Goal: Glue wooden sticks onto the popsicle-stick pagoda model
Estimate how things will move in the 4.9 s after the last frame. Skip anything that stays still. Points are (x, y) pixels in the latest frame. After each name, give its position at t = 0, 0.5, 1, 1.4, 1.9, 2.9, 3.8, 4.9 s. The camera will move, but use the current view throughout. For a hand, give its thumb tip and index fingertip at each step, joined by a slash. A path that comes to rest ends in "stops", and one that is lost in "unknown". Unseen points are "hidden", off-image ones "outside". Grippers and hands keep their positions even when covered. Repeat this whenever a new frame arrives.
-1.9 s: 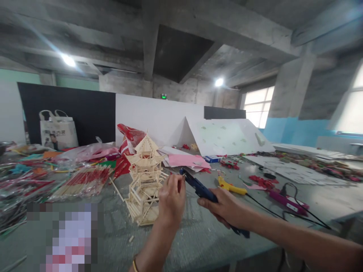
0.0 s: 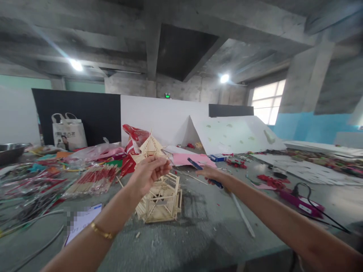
blue-handled cutters: (203, 171) (190, 184) (195, 194) stops
short wooden stick piece: hidden hidden (144, 217) (152, 211) hidden hidden hidden hidden
left hand: (166, 161)/(166, 163) (119, 213)/(117, 212) (147, 217)/(145, 217) (155, 211)/(153, 215) (154, 208)/(154, 209) stops
right hand: (195, 173)/(200, 176) (188, 190)/(195, 188) (185, 182)/(190, 181) (187, 180)/(187, 178) (187, 183)/(185, 183) (189, 183)/(187, 186) stops

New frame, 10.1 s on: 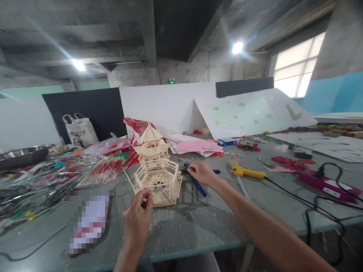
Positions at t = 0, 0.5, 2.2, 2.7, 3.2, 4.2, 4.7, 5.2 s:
short wooden stick piece: hidden (147, 199) hidden hidden (128, 219) hidden hidden hidden
thin wooden stick: hidden hidden hidden hidden (181, 159) (176, 155) (174, 154) (171, 156)
left hand: (148, 196)/(149, 192) (149, 201)/(147, 200) unknown
right hand: (190, 169)/(191, 172) (191, 173)/(200, 173) (173, 160)/(176, 159) (173, 159)/(178, 160) (180, 157)/(188, 162) (181, 161)/(182, 164) (178, 155)/(177, 154) (169, 158)/(172, 155)

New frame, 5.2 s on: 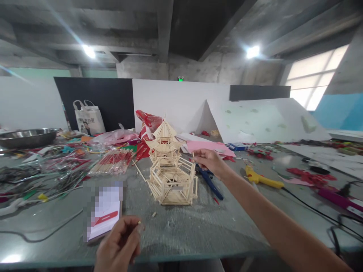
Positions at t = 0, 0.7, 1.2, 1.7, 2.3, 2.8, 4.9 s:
short wooden stick piece: hidden (156, 219) (171, 204) (174, 205) (179, 197) (178, 198) hidden
thin wooden stick: (193, 156) (195, 200) (190, 191) (183, 195) (182, 197) (180, 195) hidden
right hand: (192, 158)/(192, 155) (202, 199)/(200, 201) (190, 194)/(189, 195) (185, 195)/(184, 198) (185, 194)/(183, 196) (184, 198)/(183, 197) (201, 171)/(197, 170)

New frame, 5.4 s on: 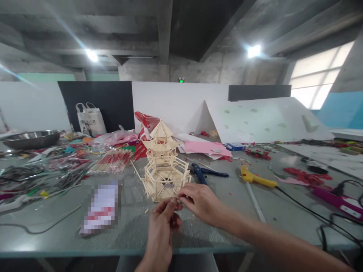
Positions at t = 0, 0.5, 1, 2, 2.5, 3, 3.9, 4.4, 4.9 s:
thin wooden stick: (175, 197) (183, 184) (195, 189) (193, 192) (182, 193) (177, 191) (173, 192) stops
left hand: (178, 198)/(177, 202) (173, 191)/(171, 195) stops
right hand: (181, 199)/(179, 203) (187, 186)/(184, 189) (198, 190)/(195, 193) (198, 194)/(195, 197) (186, 195)/(184, 197) (181, 193)/(179, 195) (178, 192)/(178, 194) stops

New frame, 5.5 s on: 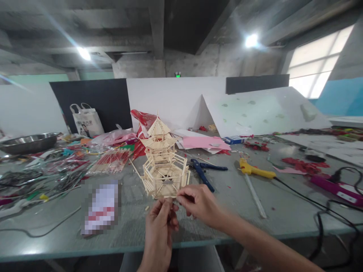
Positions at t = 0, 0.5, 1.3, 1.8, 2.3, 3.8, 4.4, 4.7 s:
blue-handled cutters: (202, 169) (202, 169) (202, 169) (202, 169) (204, 170) (210, 184) stops
thin wooden stick: (172, 197) (182, 205) (185, 213) (182, 211) (174, 200) (192, 161) stops
left hand: (174, 199)/(172, 205) (180, 204)/(176, 209) (182, 216)/(183, 217) (177, 214)/(179, 219) (172, 204)/(172, 209) (189, 163)/(187, 168) stops
right hand: (178, 197)/(176, 203) (187, 208)/(189, 216) (191, 215)/(191, 225) (208, 175)/(209, 177) (204, 178)/(209, 178) (221, 205)/(215, 202) stops

